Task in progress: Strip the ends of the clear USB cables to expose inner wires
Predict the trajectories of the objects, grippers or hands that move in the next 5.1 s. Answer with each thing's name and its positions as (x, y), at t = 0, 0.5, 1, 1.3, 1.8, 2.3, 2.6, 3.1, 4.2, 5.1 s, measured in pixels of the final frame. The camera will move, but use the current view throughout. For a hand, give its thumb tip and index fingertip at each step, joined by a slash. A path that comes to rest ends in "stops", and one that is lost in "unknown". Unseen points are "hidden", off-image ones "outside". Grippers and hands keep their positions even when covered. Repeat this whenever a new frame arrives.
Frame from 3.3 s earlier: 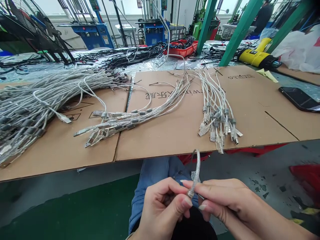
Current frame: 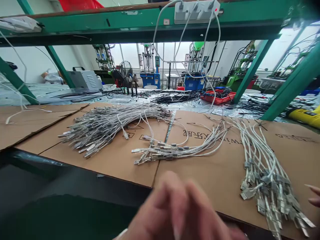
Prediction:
clear USB cable: hidden hidden (227, 164) (257, 185) (232, 182) (248, 189) (250, 190) (250, 191) (243, 183) (245, 187)
slim metal utility knife: hidden hidden outside (266, 229) outside outside outside hidden outside outside
left hand: (160, 227)/(176, 217) (168, 146)/(165, 149) (209, 219)/(216, 206) outside outside outside outside outside outside outside

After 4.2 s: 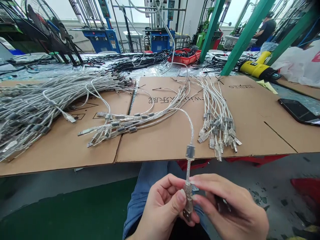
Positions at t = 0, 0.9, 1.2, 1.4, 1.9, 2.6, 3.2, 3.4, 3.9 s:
clear USB cable: (193, 132) (195, 135) (194, 134) (199, 136) (198, 133) (197, 137) (200, 134) (206, 137) (206, 137)
slim metal utility knife: (222, 204) (217, 193) (216, 202) (215, 202) (223, 194) (211, 177) (221, 200) stops
left hand: (186, 190)/(186, 191) (187, 191)/(185, 192) (191, 191)/(184, 190) (192, 192)/(184, 190) (190, 189)/(184, 190) (198, 204)/(199, 192) (196, 200)/(188, 191) stops
right hand: (199, 192)/(194, 186) (196, 186)/(195, 195) (196, 190)/(187, 188) (200, 192)/(189, 193) (199, 186)/(198, 191) (193, 171)/(199, 185) (205, 191)/(198, 208) (207, 192)/(201, 212) (202, 192)/(198, 215)

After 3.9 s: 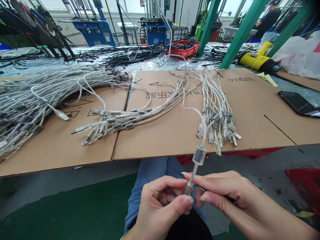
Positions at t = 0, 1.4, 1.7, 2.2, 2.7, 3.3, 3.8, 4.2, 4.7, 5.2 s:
clear USB cable: (205, 132) (197, 131) (201, 133) (185, 141) (192, 145) (192, 146) (194, 145) (187, 144) (198, 145) (201, 144)
slim metal utility knife: (222, 196) (230, 200) (226, 169) (208, 186) (214, 195) (215, 195) (209, 194) (218, 190) (218, 196) (223, 191)
left hand: (193, 196)/(188, 188) (186, 192)/(197, 191) (199, 210)/(193, 190) (192, 185)/(186, 180) (200, 208)/(187, 185) (197, 204)/(189, 187) (194, 200)/(187, 185) (186, 184)/(191, 186) (174, 181)/(190, 211) (174, 183)/(190, 214)
right hand: (201, 188)/(197, 212) (205, 196)/(189, 214) (208, 150)/(198, 159) (199, 174)/(189, 196) (186, 194)/(173, 184) (196, 187)/(187, 205) (200, 190)/(187, 206) (201, 187)/(179, 180) (198, 194)/(180, 212) (199, 187)/(179, 176)

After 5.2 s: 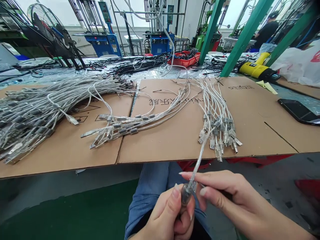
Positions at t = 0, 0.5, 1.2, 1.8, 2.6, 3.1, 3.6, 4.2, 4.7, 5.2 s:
clear USB cable: (202, 149) (199, 150) (197, 150) (207, 140) (150, 196) (192, 182) (190, 191) (185, 191) stops
slim metal utility knife: (223, 194) (217, 164) (213, 170) (222, 159) (215, 165) (210, 170) (203, 170) (205, 177) (212, 199) (212, 199)
left hand: (177, 186)/(192, 217) (198, 205)/(203, 212) (196, 198)/(211, 187) outside/(217, 203) (144, 145)/(156, 137) (187, 188)/(192, 175) (185, 190)/(198, 183) (185, 185)/(187, 194) (184, 185)/(186, 198) (186, 188)/(184, 198)
right hand: (200, 190)/(181, 179) (202, 143)/(193, 133) (193, 155)/(194, 145) (205, 144)/(206, 137) unknown

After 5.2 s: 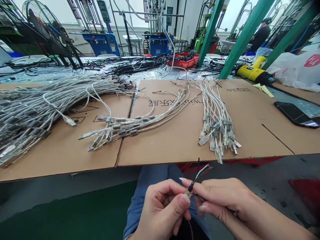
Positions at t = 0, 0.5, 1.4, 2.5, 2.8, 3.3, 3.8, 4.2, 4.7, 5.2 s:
clear USB cable: (187, 196) (164, 181) (190, 212) (188, 213) (188, 212) (188, 214) (189, 218) (191, 219) (186, 214) (187, 213)
slim metal utility knife: (215, 203) (208, 201) (201, 200) (198, 198) (198, 197) (211, 197) (209, 178) (206, 180) (213, 195) (207, 195)
left hand: (189, 193)/(186, 203) (171, 175)/(173, 182) (188, 193)/(190, 194) (185, 189)/(189, 197) (183, 186)/(185, 210) (180, 180)/(188, 196) (193, 192)/(187, 194) (192, 188)/(193, 199) (186, 185)/(186, 197) (193, 188)/(188, 195)
right hand: (202, 207)/(186, 216) (197, 166)/(191, 176) (202, 200)/(190, 219) (195, 198)/(189, 219) (201, 197)/(194, 217) (199, 193)/(187, 210) (189, 175)/(196, 181) (195, 167)/(198, 179) (200, 179)/(180, 182) (190, 191)/(181, 191)

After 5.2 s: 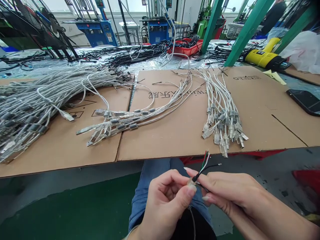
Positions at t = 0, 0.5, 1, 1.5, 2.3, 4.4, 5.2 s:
clear USB cable: (190, 211) (191, 212) (191, 212) (190, 210) (191, 213) (135, 176) (185, 172)
slim metal utility knife: (213, 193) (205, 191) (204, 190) (227, 191) (226, 184) (195, 164) (231, 158)
left hand: (197, 184)/(191, 191) (191, 183)/(188, 196) (191, 180)/(189, 194) (189, 181)/(184, 191) (200, 187)/(189, 190) (103, 196)/(105, 182) (175, 205)/(176, 205)
right hand: (194, 189)/(183, 187) (205, 193)/(199, 209) (192, 190)/(183, 186) (204, 186)/(198, 186) (199, 179)/(205, 192) (151, 173)/(144, 191) (217, 132)/(208, 124)

